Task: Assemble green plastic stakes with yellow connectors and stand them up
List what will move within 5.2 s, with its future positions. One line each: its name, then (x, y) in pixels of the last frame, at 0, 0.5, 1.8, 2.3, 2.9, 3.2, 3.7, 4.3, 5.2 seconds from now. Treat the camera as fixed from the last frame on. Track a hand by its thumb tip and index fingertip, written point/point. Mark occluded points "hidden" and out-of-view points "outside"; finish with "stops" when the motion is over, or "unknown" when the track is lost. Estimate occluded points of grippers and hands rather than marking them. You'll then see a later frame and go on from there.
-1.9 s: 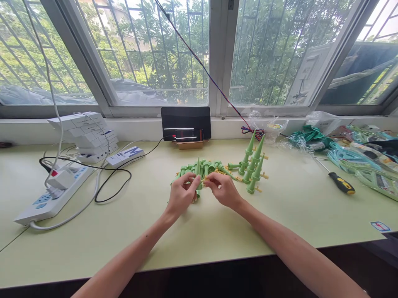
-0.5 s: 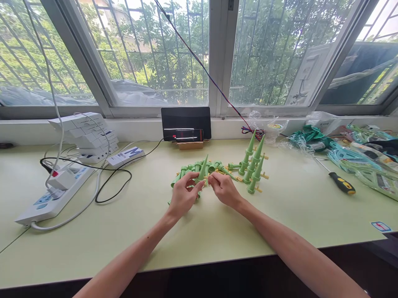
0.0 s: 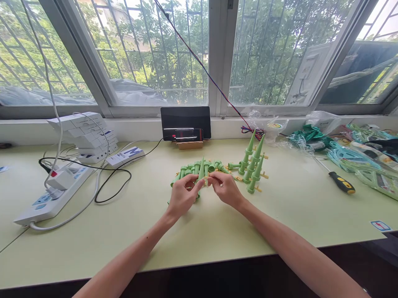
left hand: (205, 181)/(202, 183) (207, 184)/(201, 182) (207, 184)/(202, 182) (206, 182)/(201, 181) (207, 184)/(202, 181) (204, 177)/(201, 182) (205, 179)/(200, 175) (208, 185)/(204, 179) (207, 183)/(202, 179)
right hand: (209, 177)/(210, 187) (209, 177)/(215, 187) (209, 176)/(211, 187) (207, 178)/(205, 177) (208, 175)/(211, 188) (204, 179)/(207, 182) (203, 181)/(206, 180) (210, 173)/(215, 187) (209, 177)/(209, 184)

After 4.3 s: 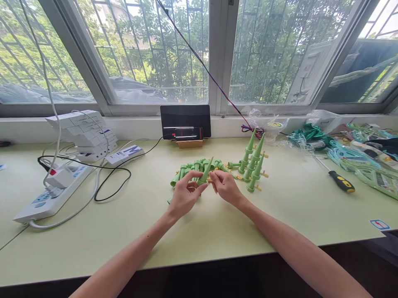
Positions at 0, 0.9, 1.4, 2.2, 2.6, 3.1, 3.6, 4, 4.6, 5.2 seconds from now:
right hand: (209, 172)/(215, 186) (208, 176)/(209, 183) (207, 178)/(207, 183) (207, 179)/(210, 188) (207, 174)/(210, 187) (203, 179)/(204, 179) (205, 176)/(207, 180) (207, 175)/(207, 180) (210, 170)/(214, 187) (207, 176)/(209, 183)

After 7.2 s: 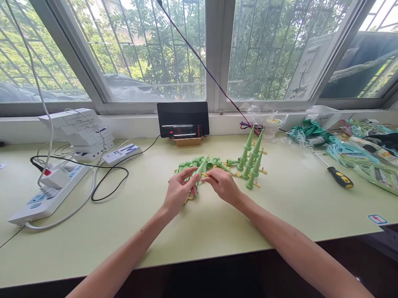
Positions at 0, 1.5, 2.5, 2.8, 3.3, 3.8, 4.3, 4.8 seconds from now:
right hand: (203, 179)/(206, 182) (206, 170)/(209, 182) (206, 170)/(209, 184) (205, 174)/(208, 181) (206, 173)/(211, 185) (206, 170)/(211, 183) (206, 169)/(210, 183) (204, 178)/(208, 186)

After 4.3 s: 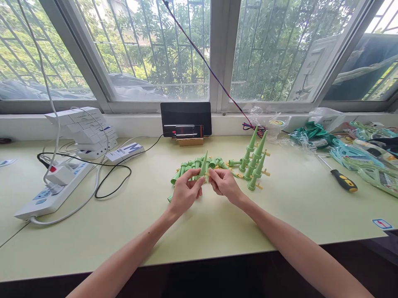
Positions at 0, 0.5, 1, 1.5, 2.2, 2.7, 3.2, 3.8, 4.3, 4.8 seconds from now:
green plastic stake: (203, 167) (203, 167) (204, 170) (204, 170) (209, 194) stops
yellow connector: (207, 175) (206, 175) (205, 179) (207, 178) (213, 201) stops
left hand: (207, 179)/(203, 173) (207, 177)/(205, 172) (208, 179)/(206, 174) (207, 179)/(203, 171) (210, 192)/(211, 191) (204, 181)/(204, 186) (205, 182)/(205, 186) stops
right hand: (209, 169)/(213, 182) (206, 178)/(211, 185) (205, 181)/(211, 189) (207, 176)/(216, 188) (217, 167)/(220, 175) (220, 170)/(217, 171) (223, 175)/(218, 173) (223, 175)/(221, 175) stops

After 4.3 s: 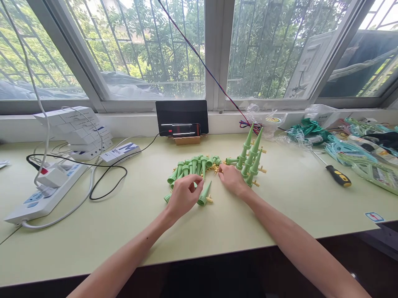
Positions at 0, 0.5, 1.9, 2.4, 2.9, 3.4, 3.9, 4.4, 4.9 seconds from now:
yellow connector: hidden hidden hidden hidden (216, 170) (216, 170) (202, 175) stops
right hand: (221, 173)/(220, 174) (219, 172)/(219, 171) (222, 171)/(220, 170) (219, 172)/(217, 169) (217, 172)/(215, 170) (219, 169)/(218, 170) (205, 176)/(200, 177) (203, 178)/(201, 180) (204, 176)/(203, 177)

